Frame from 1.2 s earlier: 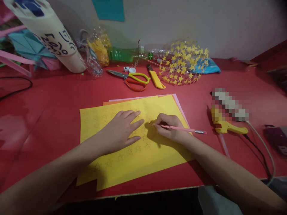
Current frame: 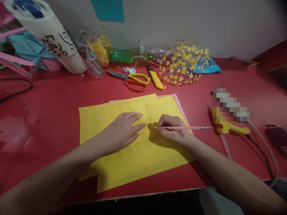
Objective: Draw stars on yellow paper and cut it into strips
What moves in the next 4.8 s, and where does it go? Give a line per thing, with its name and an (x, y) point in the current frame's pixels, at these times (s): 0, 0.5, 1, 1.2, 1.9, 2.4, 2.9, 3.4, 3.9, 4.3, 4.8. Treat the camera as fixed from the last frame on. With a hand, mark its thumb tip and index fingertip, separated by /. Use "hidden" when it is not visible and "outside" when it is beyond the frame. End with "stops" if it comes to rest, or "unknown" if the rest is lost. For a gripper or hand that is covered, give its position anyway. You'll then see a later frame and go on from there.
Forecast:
pink pencil: (182, 128) (181, 126) (183, 126) (184, 126) (180, 129) (181, 129) (185, 128) (182, 133) (181, 127) (188, 122) (183, 128)
yellow paper sheet with drawn stars: (120, 131) (120, 131) (120, 131) (120, 131) (120, 131) (120, 131) (120, 132) (120, 131) (120, 132) (120, 128) (118, 126)
right hand: (158, 128)/(162, 130) (156, 126)/(162, 128) (158, 126)/(163, 127) (160, 127)/(164, 128) (155, 128)/(160, 130) (157, 127)/(162, 129) (160, 126)/(164, 127) (157, 130)/(162, 133) (157, 129)/(162, 130) (159, 119)/(163, 120) (156, 130)/(161, 131)

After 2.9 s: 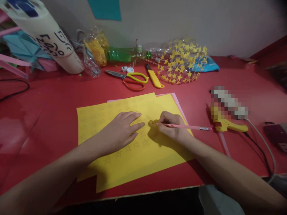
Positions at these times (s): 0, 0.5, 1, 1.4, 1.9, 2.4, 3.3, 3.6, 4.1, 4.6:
pink pencil: (183, 127) (181, 131) (180, 126) (186, 121) (181, 127) (180, 128) (181, 127) (183, 126) (182, 127) (177, 130)
yellow paper sheet with drawn stars: (119, 131) (119, 131) (118, 132) (118, 128) (117, 125) stops
right hand: (158, 125)/(163, 126) (155, 129)/(160, 132) (156, 128)/(160, 129) (157, 118)/(162, 119) (155, 129)/(159, 130) (155, 130)/(159, 133) (157, 127)/(162, 129) (158, 129)/(164, 130) (157, 130)/(163, 131) (151, 130)/(156, 132)

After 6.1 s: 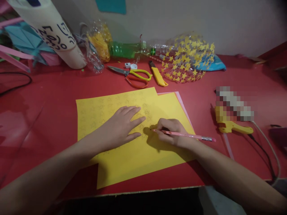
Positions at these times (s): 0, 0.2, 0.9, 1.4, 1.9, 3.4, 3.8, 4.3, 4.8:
pink pencil: (183, 135) (183, 135) (183, 130) (190, 117) (185, 129) (186, 133) (190, 133) (190, 134) (184, 136)
left hand: (140, 133)/(144, 119) (139, 133)/(144, 120) (140, 133)/(144, 119) (138, 130)/(143, 116) (139, 132)/(144, 115) (143, 136)/(149, 130) stops
right hand: (158, 131)/(163, 134) (158, 132)/(162, 135) (158, 129)/(162, 131) (165, 111)/(168, 111) (160, 132)/(162, 131) (159, 131)/(163, 134) (163, 136)/(168, 138) (163, 137)/(169, 139) (157, 136)/(161, 138)

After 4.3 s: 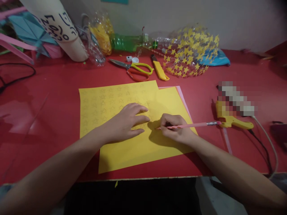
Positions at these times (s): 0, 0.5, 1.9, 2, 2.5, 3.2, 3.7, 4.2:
pink pencil: (189, 125) (183, 128) (186, 133) (186, 134) (189, 128) (194, 112) (183, 96) (181, 98)
yellow paper sheet with drawn stars: (121, 113) (121, 114) (120, 114) (121, 114) (120, 114) (122, 123) (122, 130) (119, 132)
left hand: (144, 128)/(148, 123) (143, 128)/(147, 124) (143, 128)/(148, 123) (143, 129)/(148, 123) (143, 129)/(148, 123) (144, 130)/(150, 113) (145, 121)/(148, 109) (146, 121)/(149, 109)
right hand: (162, 128)/(167, 131) (156, 128)/(160, 130) (160, 129)/(163, 132) (160, 130)/(163, 134) (159, 124)/(163, 127) (176, 99)/(167, 103) (159, 98)/(163, 98) (158, 99)/(164, 100)

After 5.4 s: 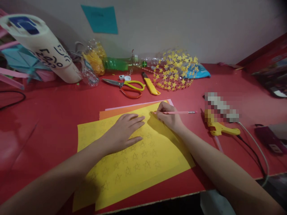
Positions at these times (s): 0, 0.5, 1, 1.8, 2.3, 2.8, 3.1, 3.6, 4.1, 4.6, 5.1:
pink pencil: (175, 112) (177, 112) (171, 114) (174, 114) (175, 115) (173, 118) (176, 114) (181, 117) (178, 119) stops
left hand: (143, 138)/(145, 124) (143, 137)/(145, 124) (143, 137)/(145, 124) (143, 137)/(145, 124) (143, 137)/(145, 123) (143, 137)/(145, 123) (143, 137)/(145, 123) (144, 148)/(149, 129) (146, 148)/(149, 132) stops
right hand: (155, 113)/(160, 114) (157, 114)/(161, 114) (151, 113)/(157, 116) (156, 113)/(160, 114) (157, 114)/(160, 115) (154, 117)/(158, 118) (154, 111)/(159, 114) (159, 120)/(161, 118) (157, 121)/(161, 122) (156, 118)/(161, 120) (158, 118)/(163, 119)

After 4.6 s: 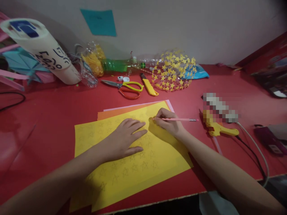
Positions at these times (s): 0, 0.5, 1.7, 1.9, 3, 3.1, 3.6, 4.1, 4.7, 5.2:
pink pencil: (175, 119) (177, 119) (173, 121) (173, 123) (178, 124) (178, 125) (175, 127) (176, 122) (179, 122) (176, 122)
right hand: (154, 118)/(159, 121) (156, 119)/(161, 120) (154, 121)/(157, 123) (153, 121)/(156, 123) (157, 121)/(162, 123) (157, 122)/(161, 124) (155, 125)/(160, 126) (154, 123)/(160, 124) (157, 126)/(159, 125) (155, 126)/(159, 127)

